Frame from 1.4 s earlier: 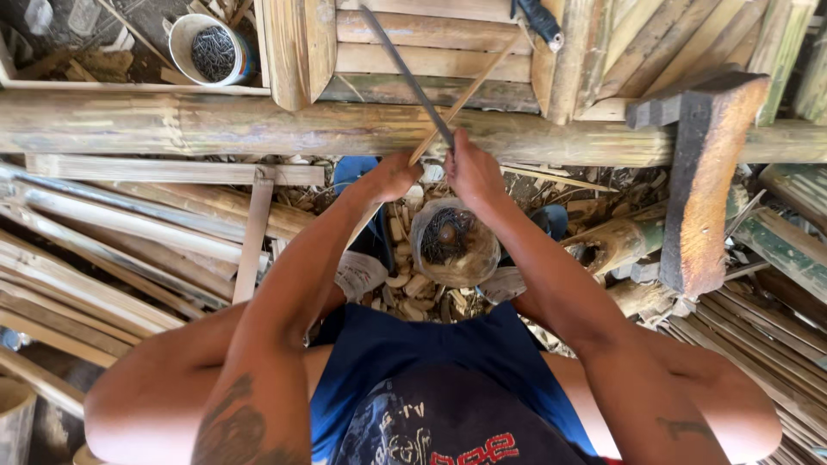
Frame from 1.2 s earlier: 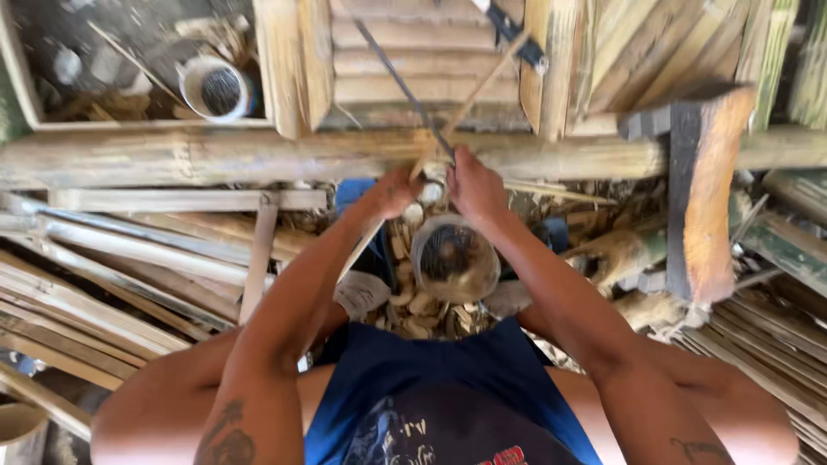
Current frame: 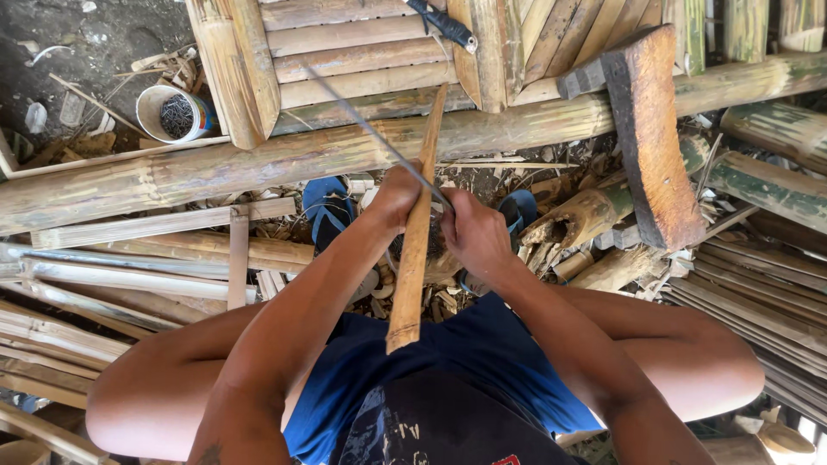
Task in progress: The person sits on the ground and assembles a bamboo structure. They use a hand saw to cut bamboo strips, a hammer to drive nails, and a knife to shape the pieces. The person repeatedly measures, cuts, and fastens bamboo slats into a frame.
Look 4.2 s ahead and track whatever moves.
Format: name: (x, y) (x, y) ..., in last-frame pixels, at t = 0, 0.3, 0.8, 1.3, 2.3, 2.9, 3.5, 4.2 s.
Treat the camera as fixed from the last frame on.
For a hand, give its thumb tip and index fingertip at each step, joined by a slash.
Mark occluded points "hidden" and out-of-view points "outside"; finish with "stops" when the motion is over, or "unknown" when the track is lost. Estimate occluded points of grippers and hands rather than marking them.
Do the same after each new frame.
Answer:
tapered bamboo slat: (419, 220) (422, 222) (424, 229) (422, 231) (467, 12) (511, 48) (541, 45) (554, 41)
machete with blue handle: (388, 146) (392, 146) (396, 145) (418, 129) (546, 78) (540, 37) (576, 44) (536, 33)
left hand: (421, 168)/(430, 178) (424, 174)/(435, 181) (427, 178)/(442, 184) (424, 183)/(438, 191) (473, 35)/(458, 23) (507, 52)/(502, 17) (529, 62)/(521, 35) (547, 61)/(542, 26)
right hand: (446, 208)/(447, 192) (454, 199)/(453, 184) (453, 196)/(454, 178) (464, 187)/(466, 176) (527, 150)/(538, 148) (546, 103)/(547, 98) (571, 107)/(573, 101) (546, 111)/(545, 97)

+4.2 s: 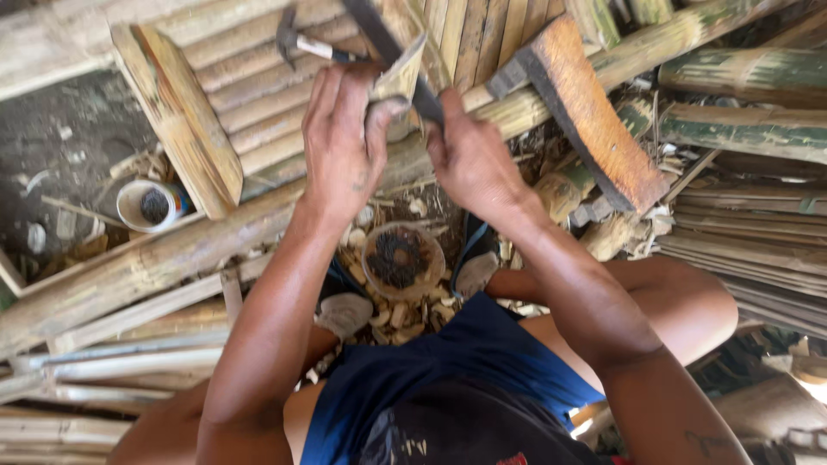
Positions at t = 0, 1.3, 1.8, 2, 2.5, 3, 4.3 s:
tapered bamboo slat: (401, 80) (338, 67) (260, 203) (273, 205) (283, 182) (278, 198) (277, 200)
machete with blue handle: (403, 67) (434, 86) (442, 77) (418, 103) (470, 90) (355, 166) (273, 271)
left hand: (404, 97)/(383, 73) (357, 105)/(353, 104) (276, 187)/(286, 165) (294, 188)/(301, 170) (310, 180)/(312, 151) (232, 243)/(222, 214) (232, 242)/(217, 213)
right hand: (441, 131)/(436, 118) (445, 153)/(451, 145) (422, 139)/(453, 106) (423, 137)/(434, 96) (463, 137)/(471, 127) (385, 211)/(387, 197) (306, 307)/(285, 263)

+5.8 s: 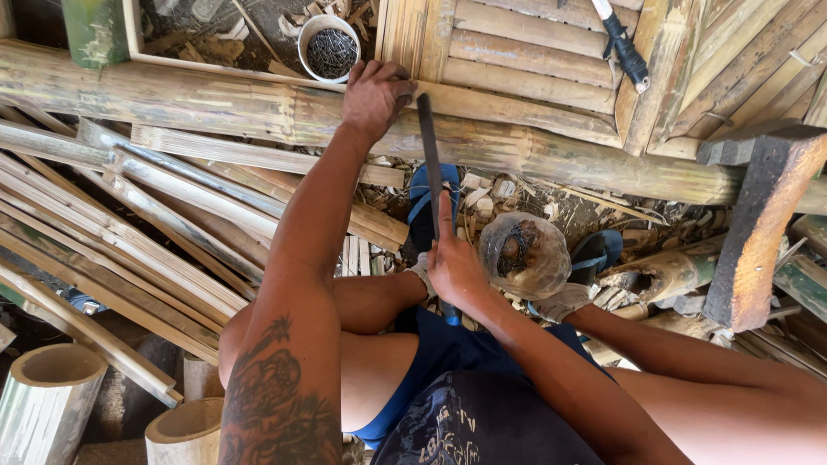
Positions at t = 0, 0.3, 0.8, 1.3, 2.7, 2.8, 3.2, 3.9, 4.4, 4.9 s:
tapered bamboo slat: (481, 107) (492, 104) (630, 48) outside (722, 177) (720, 204) (796, 287) (700, 255) (729, 250) (678, 300)
machete with blue handle: (435, 191) (469, 205) outside outside (778, 184) (789, 204) outside (791, 271) outside (818, 300)
low orange-brown wooden stool: (765, 226) (765, 226) (765, 226) (765, 226) (765, 226) (765, 226) (765, 226) (765, 226) (822, 277) outside
left hand: (406, 103)/(414, 91) (401, 105)/(402, 71) outside outside (687, 182)/(741, 161) (675, 211)/(703, 188) (725, 282)/(744, 264) (697, 279)/(731, 251) (711, 262)/(747, 237) (747, 294)/(709, 299)
right hand: (434, 246)/(456, 194) (466, 250)/(491, 197) outside (824, 307)/outside (733, 236)/(750, 235) (746, 249)/(756, 249) (800, 310)/(804, 317) (727, 301)/(739, 309) (820, 248)/(821, 251) (756, 317)/(770, 322)

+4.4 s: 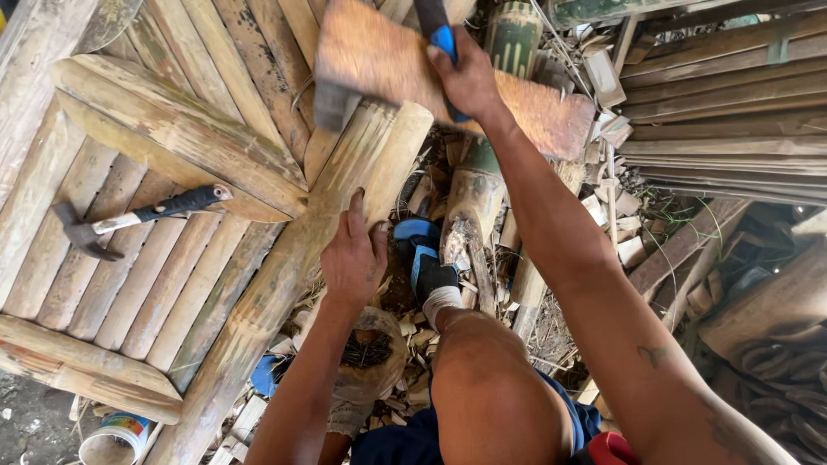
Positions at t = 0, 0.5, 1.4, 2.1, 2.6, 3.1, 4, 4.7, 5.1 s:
tapered bamboo slat: (368, 207) (418, 265) (420, 271) (415, 279) (403, 274) (396, 274) (306, 212) (304, 197) (177, 274)
machete with blue handle: (437, 28) (473, 106) (435, 106) (445, 103) (439, 100) (440, 100) (442, 123) (458, 117) (431, 162)
low orange-brown wooden stool: (452, 80) (398, 96) stops
left hand: (381, 224)/(355, 190) (438, 188)/(444, 209) (443, 187)/(446, 212) (440, 201)/(430, 210) (433, 202)/(424, 199) (433, 208)/(418, 196) (385, 187)/(367, 183) (376, 170)/(364, 167) (170, 295)/(163, 291)
right hand: (429, 50)/(441, 38) (471, 185)/(485, 168) (454, 183)/(469, 173) (461, 176)/(474, 165) (456, 177)/(470, 168) (464, 180)/(474, 174) (470, 181)/(488, 173) (475, 167)/(488, 153) (397, 166)/(397, 144)

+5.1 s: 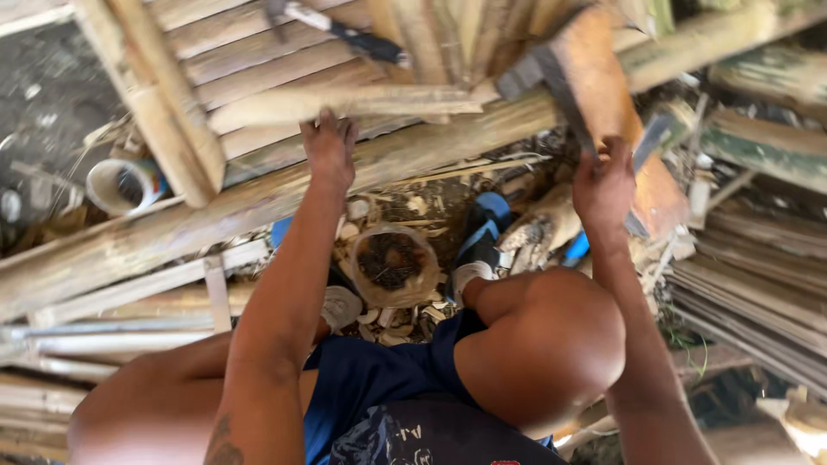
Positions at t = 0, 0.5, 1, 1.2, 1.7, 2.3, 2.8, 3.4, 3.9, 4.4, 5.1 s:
tapered bamboo slat: (342, 103) (324, 143) (334, 148) (329, 148) (326, 145) (324, 150) (325, 148) (325, 141) (303, 152) (412, 96) (531, 209)
machete with blue handle: (623, 174) (635, 159) (635, 159) (635, 159) (635, 159) (635, 159) (635, 159) (635, 159) (635, 159) (635, 159) (684, 140)
left hand: (328, 112)/(317, 106) (307, 159)/(298, 145) (324, 164)/(311, 137) (323, 162)/(308, 138) (318, 161)/(302, 138) (324, 158)/(318, 133) (320, 162)/(318, 137) (338, 151)/(324, 128) (322, 175)/(336, 175) (425, 86)/(411, 55) (594, 169)/(575, 182)
right hand: (585, 161)/(602, 146) (434, 114)/(431, 92) (442, 115)/(445, 106) (437, 118)/(440, 108) (439, 114)/(444, 107) (435, 108)/(441, 102) (433, 112)/(437, 104) (354, 144)/(349, 126) (357, 142)/(344, 126) (541, 117)/(554, 113) (616, 194)/(640, 188)

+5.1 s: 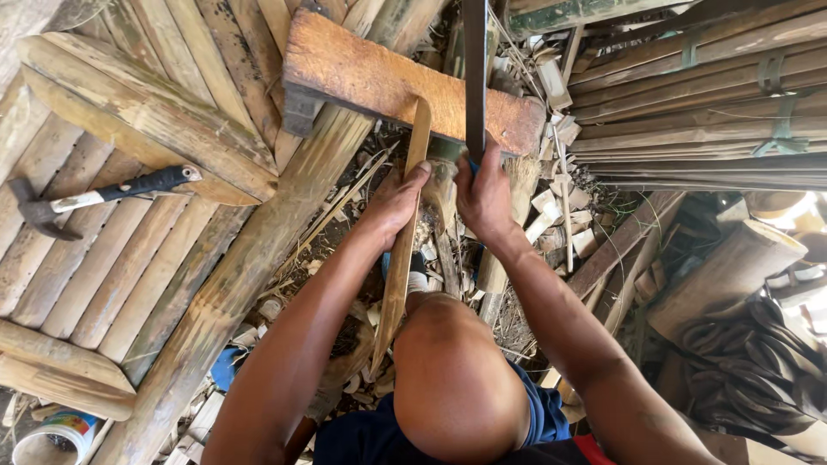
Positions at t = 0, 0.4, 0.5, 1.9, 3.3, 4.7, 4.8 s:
tapered bamboo slat: (403, 232) (403, 233) (403, 233) (390, 239) (372, 206) (168, 312) (177, 311)
machete with blue handle: (476, 84) (443, 74) (451, 76) (420, 73) (427, 55) (429, 161) (429, 161)
left hand: (425, 160)/(425, 173) (419, 157)/(422, 183) (416, 157)/(421, 181) (415, 161)/(420, 169) (409, 157)/(394, 154) (165, 325)/(163, 325) (198, 316)/(203, 305)
right hand: (465, 162)/(481, 142) (441, 151)/(455, 141) (445, 156)/(459, 142) (437, 140)/(449, 134) (443, 127)/(457, 116) (253, 219)/(228, 204) (234, 223)/(211, 219)

